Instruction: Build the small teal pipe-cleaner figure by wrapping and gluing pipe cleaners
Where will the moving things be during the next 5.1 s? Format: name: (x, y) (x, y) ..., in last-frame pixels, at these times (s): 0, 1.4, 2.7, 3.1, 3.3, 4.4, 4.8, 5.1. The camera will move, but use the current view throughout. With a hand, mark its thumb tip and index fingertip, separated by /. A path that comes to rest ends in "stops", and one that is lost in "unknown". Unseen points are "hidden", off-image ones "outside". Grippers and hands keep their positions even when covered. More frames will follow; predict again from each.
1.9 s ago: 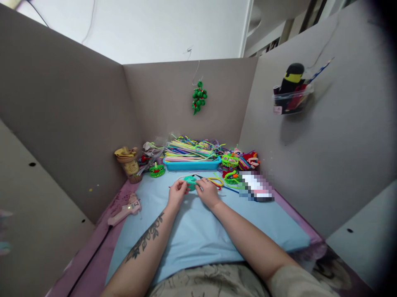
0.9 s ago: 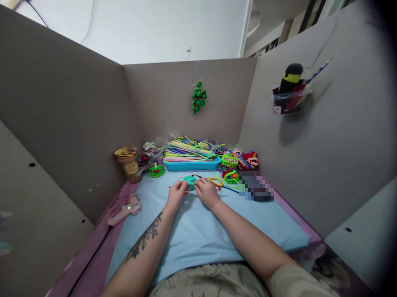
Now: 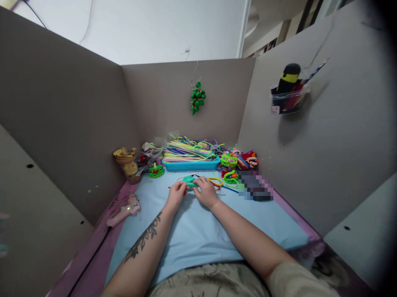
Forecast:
thin metal rod: (194, 191) (193, 190) (193, 190) (193, 190) (193, 190) (196, 186) (196, 185) (193, 182)
left hand: (188, 183)/(188, 186) (188, 188)/(189, 187) (186, 187)/(189, 187) (186, 186)/(187, 190) (187, 187)/(187, 190) (185, 182)/(184, 180) (183, 181)/(182, 182) (181, 180)/(178, 178)

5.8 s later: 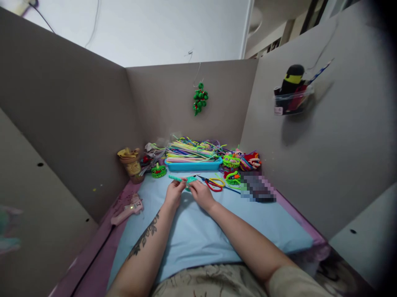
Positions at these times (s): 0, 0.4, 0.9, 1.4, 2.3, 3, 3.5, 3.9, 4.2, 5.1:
left hand: (185, 181)/(185, 180) (182, 179)/(182, 179) (173, 176)/(175, 178) (142, 177)/(154, 184) (185, 184)/(183, 176) (188, 186)/(188, 183) (188, 186)/(188, 185) (189, 185)/(189, 186) (190, 186)/(189, 183) (188, 185)/(188, 189)

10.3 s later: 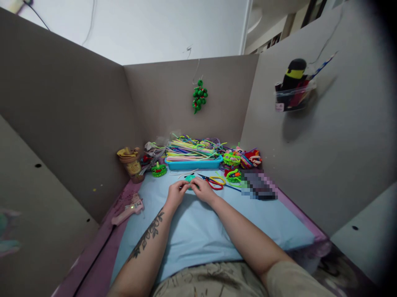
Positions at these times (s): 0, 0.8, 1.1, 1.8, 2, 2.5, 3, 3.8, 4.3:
right hand: (191, 184)/(190, 188) (192, 185)/(191, 183) (192, 184)/(189, 182) (192, 185)/(189, 184) (192, 186)/(190, 185) (191, 184)/(190, 179) (191, 186)/(190, 186) (190, 186)/(190, 185) (190, 185)/(189, 181)

